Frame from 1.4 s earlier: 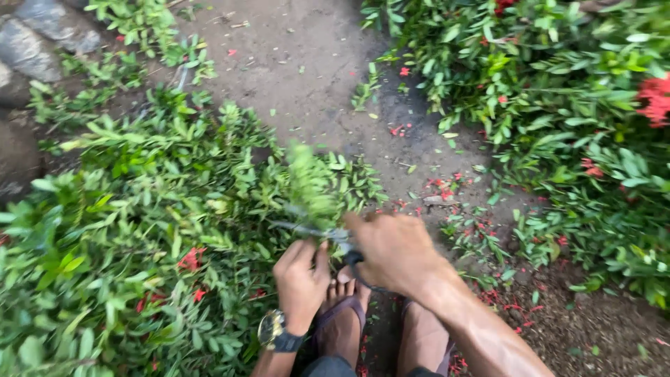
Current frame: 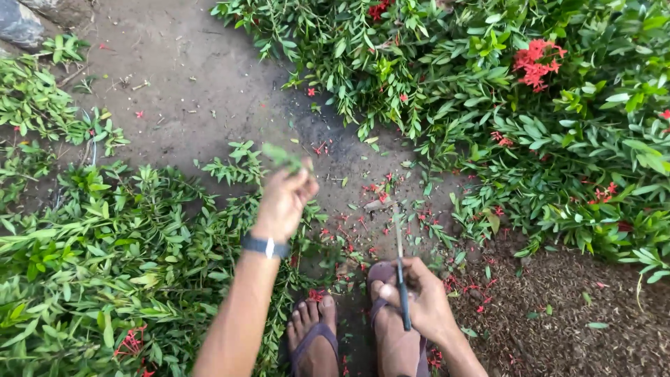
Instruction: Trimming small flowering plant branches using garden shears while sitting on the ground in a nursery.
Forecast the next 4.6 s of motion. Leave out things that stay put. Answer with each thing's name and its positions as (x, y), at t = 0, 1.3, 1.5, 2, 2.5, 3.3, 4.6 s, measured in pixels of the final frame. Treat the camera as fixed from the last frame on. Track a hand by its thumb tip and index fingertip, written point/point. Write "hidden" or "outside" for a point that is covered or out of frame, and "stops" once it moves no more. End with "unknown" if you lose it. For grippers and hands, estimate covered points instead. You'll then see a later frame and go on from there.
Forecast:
black-handled garden shears: (400, 262) (536, 259) (498, 236) (503, 217) (595, 284) (391, 252) (555, 212)
pale green leafy sprig: hidden hidden hidden hidden (526, 225) (264, 249) hidden
left hand: (302, 172)/(305, 164) (411, 228)/(418, 224) (341, 207)/(342, 197) (253, 257)/(229, 232) (256, 205)/(240, 194) (309, 264)/(310, 266) (293, 297)/(292, 268)
right hand: (380, 291)/(389, 268) (495, 272)/(529, 267) (471, 247)/(504, 237) (493, 240)/(509, 226) (544, 302)/(571, 274) (377, 285)/(376, 258) (592, 224)/(581, 214)

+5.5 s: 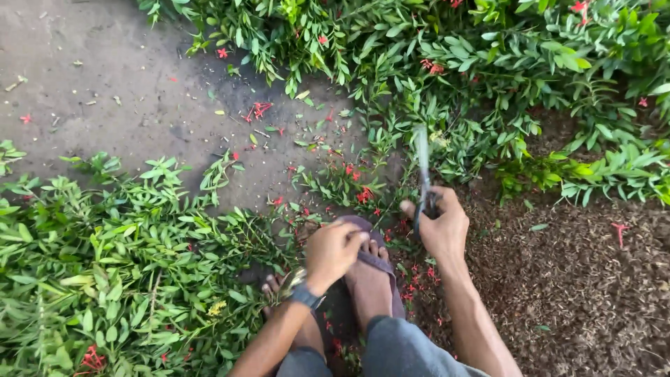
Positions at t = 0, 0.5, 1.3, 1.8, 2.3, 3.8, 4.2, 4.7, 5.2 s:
black-handled garden shears: (425, 186) (483, 190) (417, 224) (334, 256) (340, 241) (198, 232) (392, 167) (356, 252) (354, 239)
long slender leafy branch: (381, 162) (405, 178) (268, 127) (202, 240) (181, 236) (151, 349) hidden hidden hidden
sprig with red flower cluster: hidden hidden hidden hidden hidden hidden (343, 222) (242, 245) (249, 246)
left hand: (367, 236)/(362, 234) (378, 251)/(372, 248) (329, 230)/(330, 221) (306, 237)/(300, 223) (306, 231)/(302, 220) (181, 334)/(196, 300) (335, 260)/(319, 249) (258, 244)/(273, 240) (272, 246)/(280, 244)
right hand: (403, 205)/(428, 193) (463, 205)/(480, 179) (385, 267)/(401, 215) (319, 306)/(316, 258) (330, 280)/(328, 250) (242, 243)/(225, 236) (375, 194)/(392, 168) (338, 295)/(342, 259) (337, 275)/(347, 241)

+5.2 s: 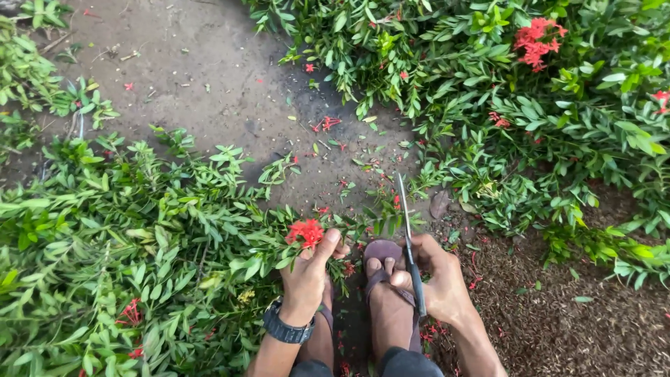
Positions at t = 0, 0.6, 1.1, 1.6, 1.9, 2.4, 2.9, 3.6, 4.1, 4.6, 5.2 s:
black-handled garden shears: (409, 251) (383, 260) (352, 263) (292, 305) (429, 220) (551, 265) (548, 261) (556, 213) (443, 144) (423, 192) (470, 210)
sprig with red flower cluster: (308, 234) (279, 203) (299, 207) (196, 313) (251, 292) stops
small sprig with red floret: (393, 194) (393, 194) (393, 194) (393, 194) (393, 194) (441, 198) hidden hidden hidden hidden hidden
small bunch of leafy trimmings: hidden hidden hidden (453, 269) (453, 269) (453, 269) (474, 278) (450, 254) hidden hidden hidden
small green leafy shoot: hidden hidden hidden hidden hidden hidden hidden hidden hidden (396, 191) (382, 217)
left hand: (333, 238)/(338, 239) (306, 228)/(300, 233) (306, 236)/(298, 243) (225, 307)/(229, 295) (285, 310)/(286, 304) (429, 228)/(429, 226) (446, 272)/(456, 264) (413, 264)/(428, 229) unknown
right hand: (388, 281)/(399, 252) (379, 307)/(393, 269) (357, 307)/(359, 270) (324, 317)/(318, 307) (425, 253)/(435, 229) (523, 265)/(543, 265) (521, 267)/(539, 266) (519, 229)/(550, 215) (417, 170)/(441, 156) (403, 213)/(412, 196) (461, 240)/(475, 221)

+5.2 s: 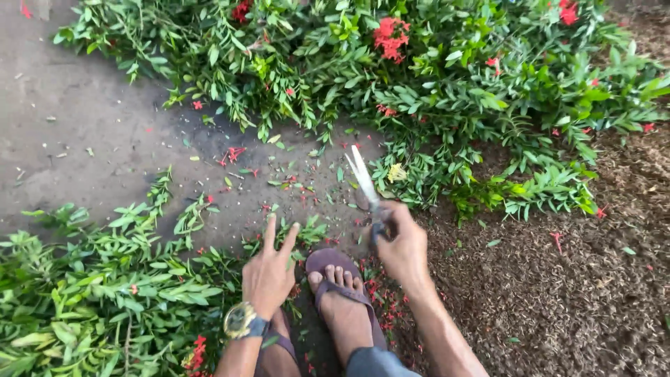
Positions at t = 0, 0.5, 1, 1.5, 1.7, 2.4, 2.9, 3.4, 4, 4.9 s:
black-handled garden shears: (374, 201) (460, 184) (477, 190) (407, 193) (356, 214) (308, 281) (273, 314) (240, 331) (309, 262) (333, 254)
small green leafy shoot: (306, 232) (187, 194) hidden hidden hidden hidden hidden hidden hidden hidden
sprig with yellow flower cluster: (397, 174) (418, 171) (439, 178) (348, 193) (306, 205) (208, 227) (150, 251) (180, 255) (188, 276) (188, 276)
left hand: (284, 266)/(295, 230) (195, 202)/(174, 183) (249, 294)/(216, 258) (245, 337)/(216, 296) (283, 313)/(273, 289) (203, 308)/(206, 299) (171, 321)/(176, 314) (183, 333)/(188, 321) (280, 315)/(258, 312) (310, 268)/(315, 251)
right hand: (376, 230)/(380, 209) (438, 202)/(454, 183) (478, 217)/(464, 193) (391, 235)/(385, 199) (333, 262)/(337, 218) (312, 322)/(302, 286) (280, 354)/(274, 315) (241, 362)/(241, 339) (326, 287)/(322, 267) (333, 282)/(334, 253)

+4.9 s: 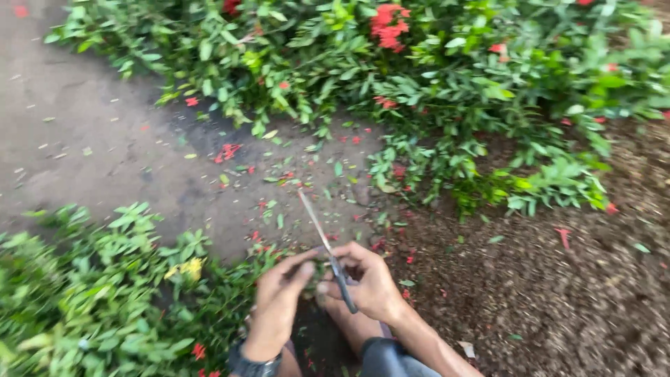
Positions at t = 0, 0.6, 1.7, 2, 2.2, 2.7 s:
black-handled garden shears: (331, 257) (506, 168) (343, 253) (327, 230) (323, 241) (307, 282)
bushy bright green sprig: (487, 188) (490, 192) (260, 237) (292, 240) (299, 230) (283, 237)
tiny green leaf tuft: (317, 272) hidden outside stops
left hand: (308, 271)/(314, 252) (196, 294)/(207, 280) (261, 265)/(265, 262) (295, 274)/(293, 266) (280, 273)/(275, 265) (272, 267)/(266, 260)
right hand: (331, 285)/(332, 256) (515, 193)/(522, 171) (329, 284)/(334, 242) (310, 267)/(314, 232) (314, 278)/(314, 244) (293, 319)/(293, 279)

